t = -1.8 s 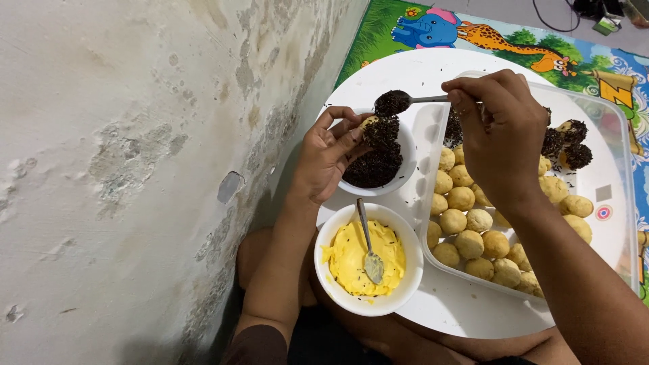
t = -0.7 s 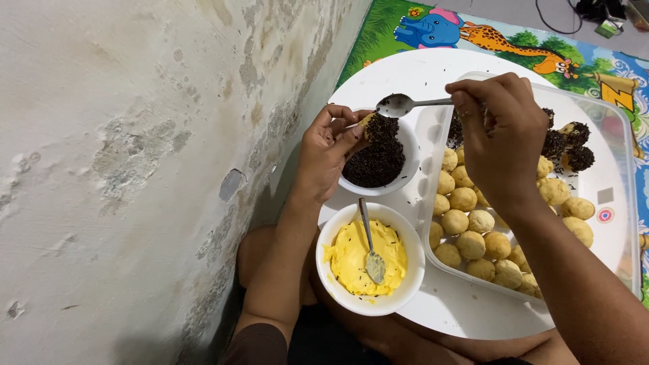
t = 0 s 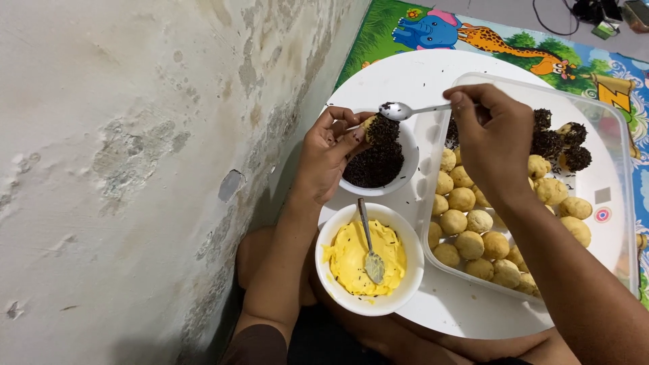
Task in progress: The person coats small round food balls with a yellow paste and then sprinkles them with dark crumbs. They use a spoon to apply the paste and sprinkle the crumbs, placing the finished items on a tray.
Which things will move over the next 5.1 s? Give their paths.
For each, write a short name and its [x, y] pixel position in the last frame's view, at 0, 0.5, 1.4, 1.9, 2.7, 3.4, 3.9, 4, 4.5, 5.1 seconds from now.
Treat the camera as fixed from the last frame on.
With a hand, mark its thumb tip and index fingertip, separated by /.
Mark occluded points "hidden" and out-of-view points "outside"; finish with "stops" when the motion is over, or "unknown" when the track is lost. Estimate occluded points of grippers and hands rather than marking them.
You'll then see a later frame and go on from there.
metal sprinkle spoon: [422, 109] [425, 112] [437, 105] [425, 130] [398, 160] stops
sprinkle-coated dough ball: [380, 130] [374, 121] [368, 112] [367, 111] [371, 114] [394, 108] [584, 161] [585, 168] [583, 180] [585, 177]
left hand: [363, 132]/[353, 124] [355, 130]/[346, 119] [351, 128]/[342, 117] [348, 122]/[339, 118] [353, 127]/[345, 120] [360, 125]/[357, 110] [391, 151]/[395, 137] stops
right hand: [455, 96]/[447, 94] [459, 99]/[446, 100] [471, 94]/[455, 93] [450, 116]/[435, 116] [363, 142]/[378, 65] [391, 136]/[407, 62] [565, 179]/[599, 129] [568, 187]/[602, 139] [569, 193]/[599, 151] [570, 192]/[599, 156]

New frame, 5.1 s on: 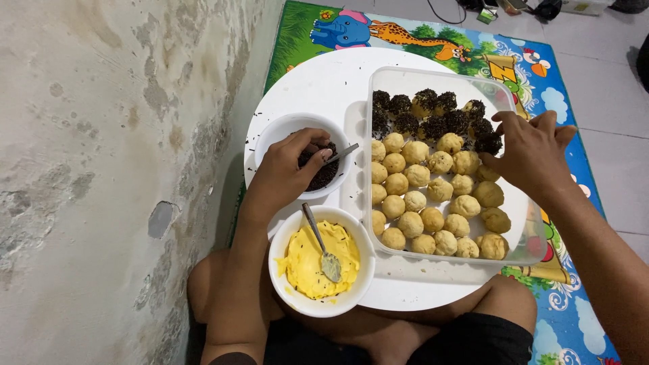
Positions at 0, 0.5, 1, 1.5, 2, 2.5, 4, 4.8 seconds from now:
yellow dough ball: [450, 144] [450, 144] [450, 144] [450, 144] [448, 142] [454, 135] [292, 127] [291, 178]
left hand: [326, 153]/[328, 139] [327, 152]/[329, 141] [328, 152]/[328, 139] [326, 151]/[328, 133] [323, 149]/[327, 139] [318, 149]/[323, 140] [272, 122]/[290, 111] [265, 175]/[289, 155]
right hand: [480, 158]/[495, 124] [477, 154]/[507, 118] [497, 133]/[504, 115] [479, 123]/[495, 140] [446, 146]/[465, 137] [449, 139]/[469, 137] [330, 173]/[318, 166] [335, 224]/[315, 226]

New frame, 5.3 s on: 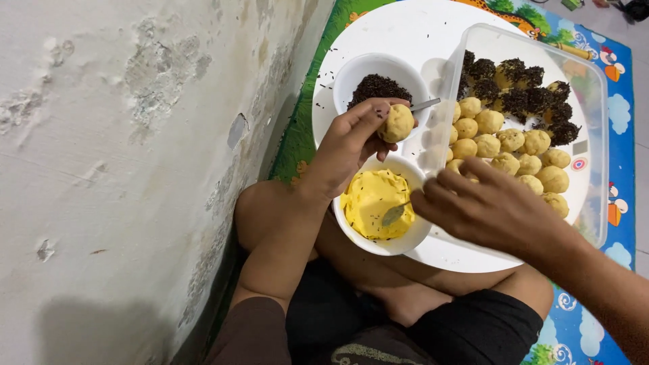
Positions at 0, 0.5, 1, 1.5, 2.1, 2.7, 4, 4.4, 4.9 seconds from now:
metal spoon with yellow paste: [408, 205] [424, 193] [391, 212] [432, 206] [451, 113] [446, 111] [446, 96] [446, 108] [460, 97]
yellow dough ball: [396, 123] [396, 121] [396, 121] [395, 119] [406, 119] [408, 111] [402, 104] [406, 109] [406, 108]
left hand: [384, 110]/[406, 108] [386, 108]/[406, 106] [383, 108]/[402, 101] [385, 112]/[401, 100] [391, 118]/[402, 100] [398, 120]/[398, 94] [396, 116]/[389, 89] [396, 118]/[397, 90] [389, 116]/[395, 86]
right hand: [440, 196]/[421, 189] [459, 218]/[436, 196] [421, 229]/[401, 212] [455, 211]/[442, 213] [468, 113]/[458, 112] [459, 115]/[458, 104] [460, 99]/[460, 92] [458, 106]/[458, 101] [474, 97]/[472, 91]

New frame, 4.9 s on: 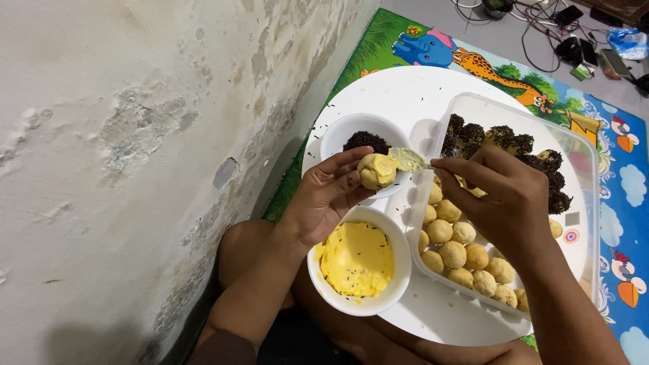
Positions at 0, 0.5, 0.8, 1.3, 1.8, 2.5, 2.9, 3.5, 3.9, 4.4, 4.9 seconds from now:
metal spoon with yellow paste: [432, 166] [437, 167] [430, 189] [427, 188] [422, 171] [408, 173] [415, 159] [404, 164] [425, 154] [425, 162] [410, 175]
yellow dough ball: [377, 171] [385, 183] [388, 193] [389, 195] [380, 173] [368, 158] [371, 162] [366, 157] [365, 157] [371, 163] [380, 177]
left hand: [358, 178]/[368, 151] [370, 192]/[386, 164] [367, 193]/[384, 174] [367, 194]/[381, 176] [371, 189]/[368, 158] [354, 170]/[354, 151] [357, 168]/[358, 155] [349, 164]/[352, 155] [346, 163]/[350, 158] [348, 166]/[353, 165] [350, 176]/[369, 177]
right hand: [441, 168]/[437, 163] [446, 169]/[442, 166] [439, 191]/[433, 184] [433, 190]/[428, 182] [433, 180]/[430, 176] [417, 178]/[411, 166] [422, 167]/[419, 157] [421, 174]/[412, 166] [441, 163]/[433, 153] [441, 169]/[436, 162] [425, 179]/[428, 180]

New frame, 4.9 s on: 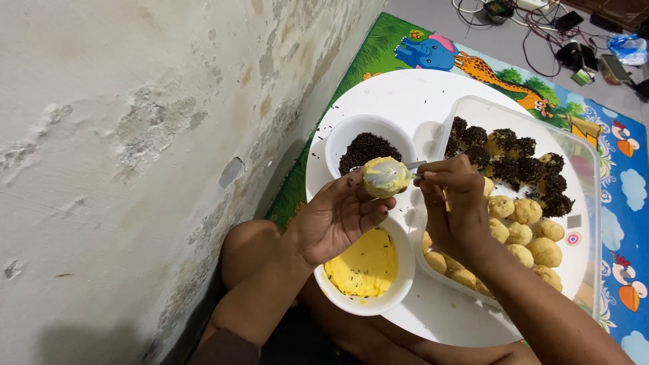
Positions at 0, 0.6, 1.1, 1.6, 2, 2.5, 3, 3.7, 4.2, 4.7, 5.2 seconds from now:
metal spoon with yellow paste: [414, 176] [465, 149] [410, 176] [414, 164] [414, 168] [414, 171] [416, 172] [438, 167] [437, 186] [433, 196] [417, 177]
yellow dough ball: [384, 177] [381, 175] [365, 154] [369, 157] [372, 158] [370, 156] [363, 151] [370, 162] [374, 172] [371, 174] [369, 165]
left hand: [354, 177]/[373, 178] [348, 182]/[369, 171] [354, 168]/[346, 153] [356, 167]/[349, 153] [351, 167]/[356, 152] [343, 166]/[357, 148] [337, 163]/[350, 143] [344, 168]/[359, 146] [351, 176]/[365, 152] [346, 173]/[370, 161] [344, 168]/[366, 156]
right hand: [428, 180]/[431, 181] [465, 167]/[473, 159] [419, 189]/[419, 181] [427, 174]/[423, 166] [426, 179]/[421, 172] [425, 181]/[422, 175] [423, 184]/[423, 177] [448, 174]/[445, 164] [452, 187]/[451, 196] [440, 197]/[445, 206] [423, 187]/[422, 178]

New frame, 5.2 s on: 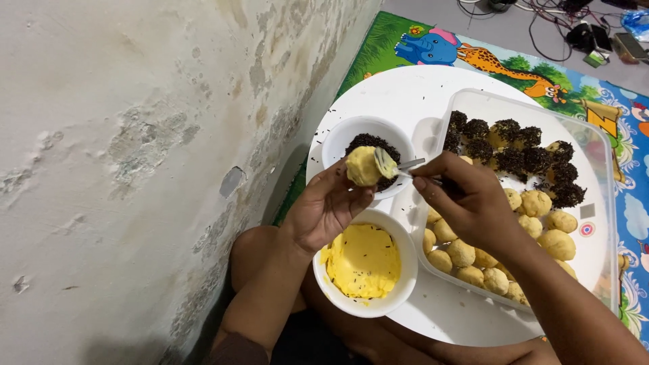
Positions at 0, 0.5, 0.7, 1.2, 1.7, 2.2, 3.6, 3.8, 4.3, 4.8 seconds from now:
metal spoon with yellow paste: [410, 175] [407, 177] [412, 168] [417, 169] [416, 179] [407, 172] [424, 157] [409, 169] [404, 162] [411, 160]
yellow dough ball: [364, 166] [377, 167] [367, 162] [369, 163] [359, 157] [384, 173] [383, 177] [382, 177] [350, 163] [364, 166]
left hand: [339, 171]/[361, 157] [350, 174]/[367, 152] [343, 171]/[357, 150] [347, 171]/[358, 145] [340, 168]/[349, 146] [358, 183]/[372, 159] [360, 191]/[376, 165] [360, 190]/[374, 163] [334, 180]/[345, 154] [346, 182]/[354, 156]
right hand: [417, 186]/[415, 177] [418, 182]/[414, 178] [418, 174]/[409, 181] [427, 171]/[417, 179] [424, 181]/[416, 193] [429, 173]/[406, 177] [445, 168]/[431, 158] [426, 174]/[410, 158] [428, 170]/[411, 152] [432, 164]/[420, 150]

